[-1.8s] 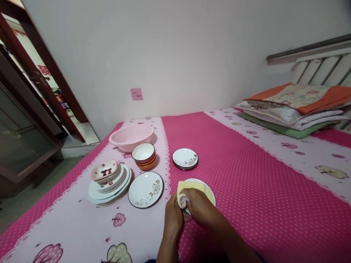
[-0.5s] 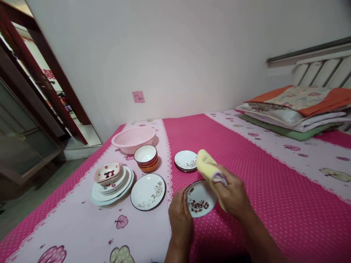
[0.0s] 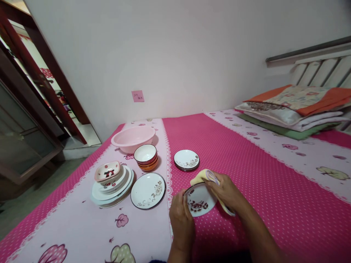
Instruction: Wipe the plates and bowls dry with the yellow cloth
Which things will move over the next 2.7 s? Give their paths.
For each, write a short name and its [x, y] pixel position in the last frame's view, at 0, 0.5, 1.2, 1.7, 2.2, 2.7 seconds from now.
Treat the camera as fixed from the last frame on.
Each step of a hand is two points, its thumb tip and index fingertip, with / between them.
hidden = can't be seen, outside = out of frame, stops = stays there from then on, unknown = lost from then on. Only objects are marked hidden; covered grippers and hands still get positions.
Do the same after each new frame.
yellow cloth: [207, 180] [214, 188] [200, 193] [202, 195] [211, 171] [188, 201]
small white plate with brown flowers: [200, 199] [194, 198] [179, 180] [171, 178] [169, 178] [168, 178]
left hand: [184, 196]/[188, 190] [177, 194]/[177, 193] [175, 189]/[169, 190] [166, 189]/[161, 189] [164, 189]/[159, 190] [163, 188]/[156, 189]
right hand: [205, 181]/[204, 183] [205, 176]/[203, 178] [196, 175]/[192, 175] [202, 178]/[196, 177] [211, 171]/[209, 165] [185, 204]/[182, 198]

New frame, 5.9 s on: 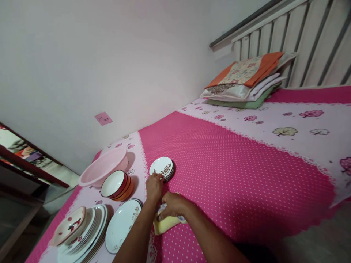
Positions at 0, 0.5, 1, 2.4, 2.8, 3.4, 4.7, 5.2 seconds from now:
yellow cloth: [168, 221] [168, 220] [172, 215] [169, 220] [178, 219] [189, 218] [161, 211] [163, 199]
larger white plate with pale floral pattern: [123, 226] [123, 226] [123, 226] [120, 243] [178, 202] [160, 209] [168, 217] [166, 218]
left hand: [162, 178]/[165, 178] [163, 179]/[165, 177] [161, 221]/[165, 213] [107, 255]/outside [156, 210]/[161, 202] [135, 211]/[144, 204] [143, 214]/[157, 203] [143, 213]/[157, 201]
right hand: [159, 226]/[163, 213] [159, 225]/[164, 213] [163, 219]/[165, 213] [161, 222]/[165, 213] [156, 207]/[156, 196] [162, 196]/[163, 195] [162, 214]/[161, 202] [166, 210]/[161, 202]

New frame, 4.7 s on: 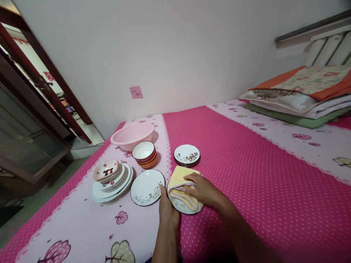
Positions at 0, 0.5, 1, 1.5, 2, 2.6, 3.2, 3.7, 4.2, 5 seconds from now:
yellow cloth: [183, 187] [185, 179] [177, 190] [179, 185] [181, 180] [188, 209] [193, 179] [176, 185] [204, 180] [187, 181]
right hand: [184, 190]/[183, 180] [188, 188]/[182, 181] [181, 199]/[175, 199] unknown

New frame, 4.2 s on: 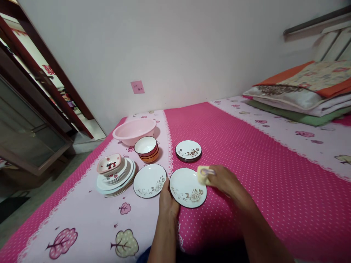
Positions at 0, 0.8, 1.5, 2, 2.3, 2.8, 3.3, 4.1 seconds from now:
yellow cloth: [205, 175] [188, 175] [198, 165] [183, 172] [186, 197] [220, 160] [204, 168] [196, 172]
left hand: [171, 177]/[175, 174] [171, 179]/[175, 174] [168, 178]/[175, 174] [167, 178]/[174, 173] [167, 177]/[178, 175] [178, 178]/[178, 176] [175, 175]/[174, 174] [179, 175]/[179, 173]
right hand: [209, 171]/[208, 173] [191, 185]/[184, 181] [197, 159]/[195, 157] [181, 181]/[178, 181] [185, 196]/[187, 198] [220, 155]/[219, 154] [196, 167]/[193, 165] [200, 161]/[192, 168]

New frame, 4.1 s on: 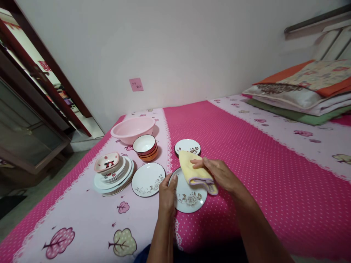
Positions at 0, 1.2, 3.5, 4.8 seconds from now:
yellow cloth: [195, 171] [183, 183] hidden [174, 175]
larger white plate with pale floral pattern: [188, 190] [165, 175] [158, 174] [179, 178]
left hand: [179, 174]/[178, 172] [152, 173]/[151, 168] [142, 177]/[142, 175] [165, 177]/[168, 166]
right hand: [200, 160]/[192, 167] [177, 171]/[174, 167] unknown

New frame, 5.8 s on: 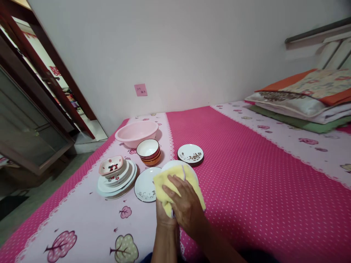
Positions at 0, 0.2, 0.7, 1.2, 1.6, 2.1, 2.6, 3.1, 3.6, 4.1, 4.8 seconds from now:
yellow cloth: [178, 186] [184, 182] [189, 173] [179, 186] [185, 178] [190, 176] [178, 184] [198, 175] hidden hidden [194, 196]
larger white plate with pale floral pattern: [180, 182] [184, 184] [184, 186] [174, 182] [188, 187] [179, 184] [173, 184] [190, 189] [190, 182] [196, 195] [197, 196]
left hand: [160, 181]/[167, 172] [172, 183]/[177, 174] [166, 180]/[179, 171] [156, 182]/[167, 172] [172, 182]/[180, 172] [161, 180]/[172, 170] [154, 181]/[168, 171] [190, 185]/[190, 177] [196, 188]/[193, 173] [206, 202]/[203, 184] [178, 193]/[185, 196]
right hand: [174, 200]/[161, 187] [181, 189]/[170, 176] [192, 174]/[188, 162] [177, 199]/[166, 184] [182, 185]/[175, 171] [190, 172]/[190, 161] [175, 191]/[169, 180] [200, 170]/[196, 162] unknown

